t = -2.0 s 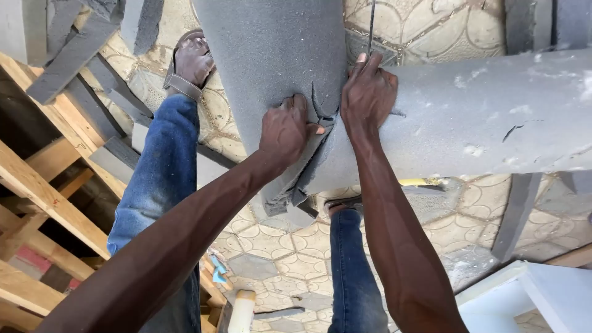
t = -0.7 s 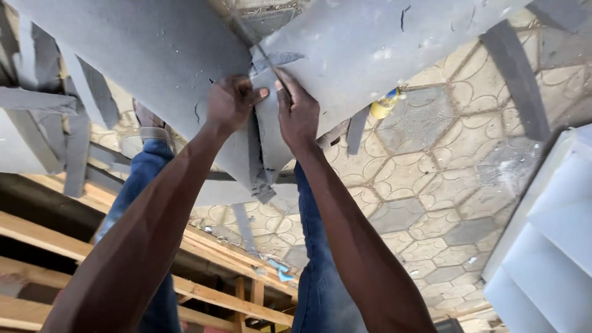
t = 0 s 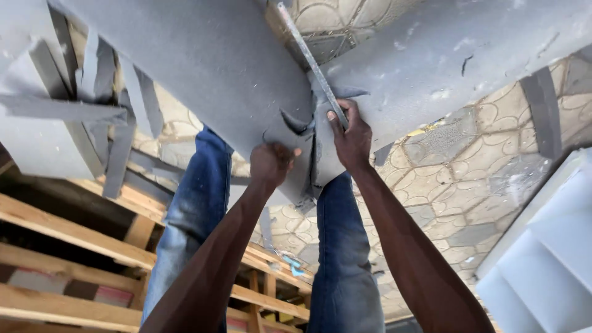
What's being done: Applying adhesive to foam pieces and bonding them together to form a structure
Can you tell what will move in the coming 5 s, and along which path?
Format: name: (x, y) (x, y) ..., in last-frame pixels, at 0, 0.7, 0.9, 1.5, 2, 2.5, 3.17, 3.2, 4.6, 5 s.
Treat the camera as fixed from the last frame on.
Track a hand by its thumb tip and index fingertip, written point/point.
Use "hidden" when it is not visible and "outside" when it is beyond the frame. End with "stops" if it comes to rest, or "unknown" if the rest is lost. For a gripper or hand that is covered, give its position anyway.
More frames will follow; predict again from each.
thin metal hacksaw blade: (313, 65) (313, 68) (332, 70) (337, 54) (332, 50) (314, 72) (301, 70) (301, 71) (313, 112) (309, 107)
left hand: (293, 161)/(289, 168) (308, 139)/(303, 148) (319, 132)/(310, 131) (318, 97)/(312, 84) (311, 84)/(322, 66) (317, 81)/(312, 82) (313, 84)/(314, 87) (313, 84)/(313, 87) (310, 71)/(312, 84) (306, 68)/(310, 75)
right hand: (330, 112)/(335, 100) (326, 116)/(336, 105) (346, 119)/(349, 109) (362, 94)/(361, 89) (355, 82)/(355, 75) (336, 92)/(332, 82) (323, 95)/(321, 85) (323, 95)/(320, 85) (320, 144)/(321, 134) (319, 132)/(319, 122)

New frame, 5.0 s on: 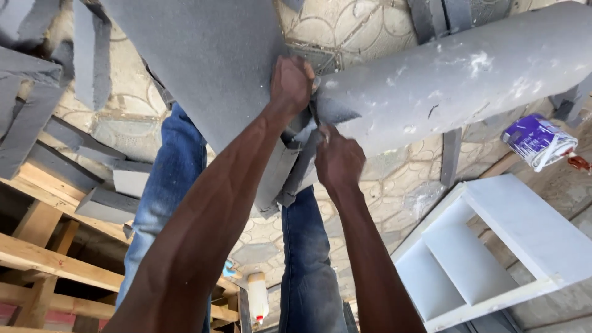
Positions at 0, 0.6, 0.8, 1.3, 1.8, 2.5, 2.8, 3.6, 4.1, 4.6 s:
thin metal hacksaw blade: (315, 113) (320, 106) (318, 123) (312, 130) (330, 181) (381, 63) (375, 55) (380, 55) (381, 60) (363, 47)
narrow grey foam offcut: hidden hidden hidden hidden (320, 85) (315, 58) (309, 26) (330, 22) stops
left hand: (309, 72)/(314, 81) (323, 66)/(317, 67) (321, 66)/(316, 67) (325, 66)/(310, 62) (304, 96)/(316, 66) (290, 54)/(305, 63) (308, 27)/(308, 23) (308, 92)/(305, 92) (309, 71)/(320, 82) (304, 117)/(308, 85)
right hand: (322, 139)/(320, 129) (330, 118)/(322, 109) (327, 146)/(325, 133) (316, 147)/(314, 140) (347, 212)/(342, 198) (376, 86)/(379, 79) (370, 86)/(370, 78) (372, 85)/(377, 78) (375, 85)/(380, 76) (362, 73)/(358, 74)

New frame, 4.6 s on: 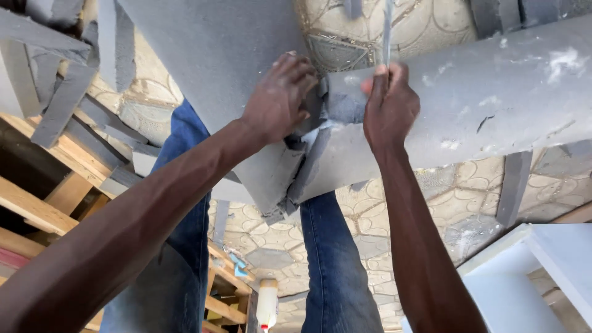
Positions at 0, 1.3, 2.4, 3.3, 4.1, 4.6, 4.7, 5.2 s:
thin metal hacksaw blade: (388, 35) (334, 52) (370, 110) hidden (391, 93) (436, 115) (421, 110) (333, 81)
left hand: (312, 118)/(319, 80) (346, 136)/(322, 113) (340, 125)/(340, 117) (302, 162)/(274, 158) (287, 157)/(275, 154) (337, 150)/(321, 158) (341, 121)/(326, 129) (333, 109)/(330, 139)
right hand: (383, 68)/(380, 70) (338, 67)/(343, 74) (345, 121)/(375, 129) (341, 118)/(363, 124) (355, 125)/(384, 128) (391, 166)/(365, 180) (332, 166)/(338, 154) (413, 191)/(397, 191)

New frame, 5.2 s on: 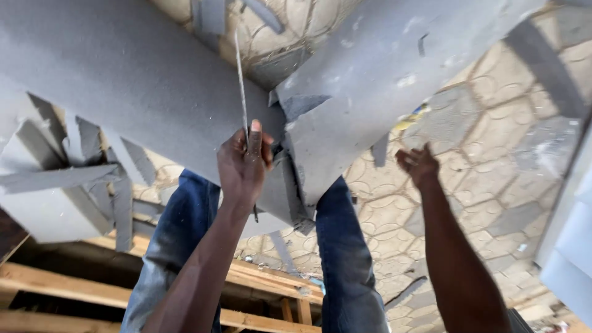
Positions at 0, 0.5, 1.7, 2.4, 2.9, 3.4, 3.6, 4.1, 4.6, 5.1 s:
thin metal hacksaw blade: (243, 102) (264, 122) (352, 154) (355, 166) (350, 182) (355, 176) (357, 173) stops
yellow glue bottle with blue label: (410, 118) (473, 136) (138, 151) (149, 167) (144, 205) (188, 179) (173, 160) (180, 159) (170, 178) (193, 156)
left hand: (257, 121)/(271, 145) (284, 152)/(289, 138) (345, 186)/(332, 167) (350, 194)/(335, 184) (350, 203)/(342, 196) (348, 201)/(344, 196) (355, 201)/(348, 194) (373, 197)/(365, 193) (363, 199)/(357, 192) (359, 203)/(356, 199)
right hand: (426, 144)/(412, 152) (491, 125)/(487, 132) (193, 131)/(194, 89) (210, 128)/(230, 99) (218, 159)/(240, 138) (230, 155)/(245, 127) (218, 130)/(236, 97) (222, 126)/(229, 101) (206, 150)/(227, 125) (222, 113)/(244, 92)

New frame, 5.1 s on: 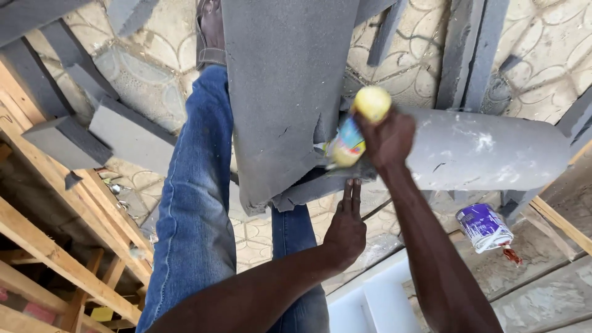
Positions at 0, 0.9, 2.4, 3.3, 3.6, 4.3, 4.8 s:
thin metal hacksaw blade: (376, 210) (362, 218) (371, 196) (368, 188) (357, 145) (326, 12) (378, 7)
yellow glue bottle with blue label: (357, 128) (376, 132) (442, 115) (402, 107) (452, 96) (470, 131) (451, 166)
left hand: (360, 231)/(352, 224) (354, 224)/(346, 213) (346, 206)/(342, 215) (348, 199)/(339, 208) (337, 165)/(340, 152) (325, 32)/(299, 53) (383, 30)/(372, 66)
right hand: (360, 104)/(382, 107) (376, 116)/(402, 122) (442, 97)/(462, 87) (404, 93)/(424, 77) (450, 80)/(473, 78) (503, 104)/(498, 115) (486, 151)/(467, 158)

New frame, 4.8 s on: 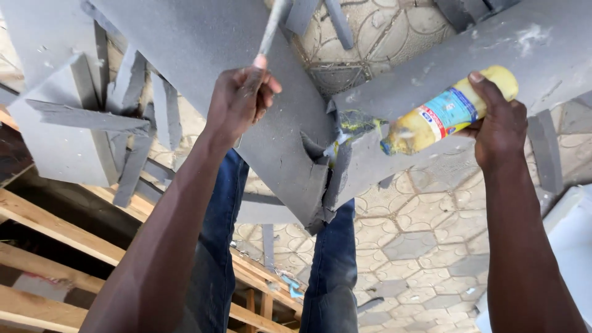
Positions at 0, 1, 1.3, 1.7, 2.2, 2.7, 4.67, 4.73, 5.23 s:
thin metal hacksaw blade: (270, 37) (197, 113) stops
yellow glue bottle with blue label: (450, 111) (431, 114) (429, 87) (345, 71) (313, 94) (312, 76) (328, 75) (323, 74) (321, 79)
left hand: (263, 65)/(279, 91) (334, 65)/(340, 87) (289, 139)/(284, 96) (325, 153)/(335, 136) (325, 156)/(323, 124) (326, 159)/(320, 121) (296, 179)/(324, 124) (296, 179)/(324, 125) (296, 177)/(319, 125)
right hand: (474, 76)/(472, 90) (452, 80)/(449, 90) (455, 60)/(455, 64) (323, 61)/(353, 33) (294, 85)/(316, 60) (294, 63)/(305, 35) (310, 51)/(336, 52) (311, 52)/(337, 54) (309, 56)/(330, 49)

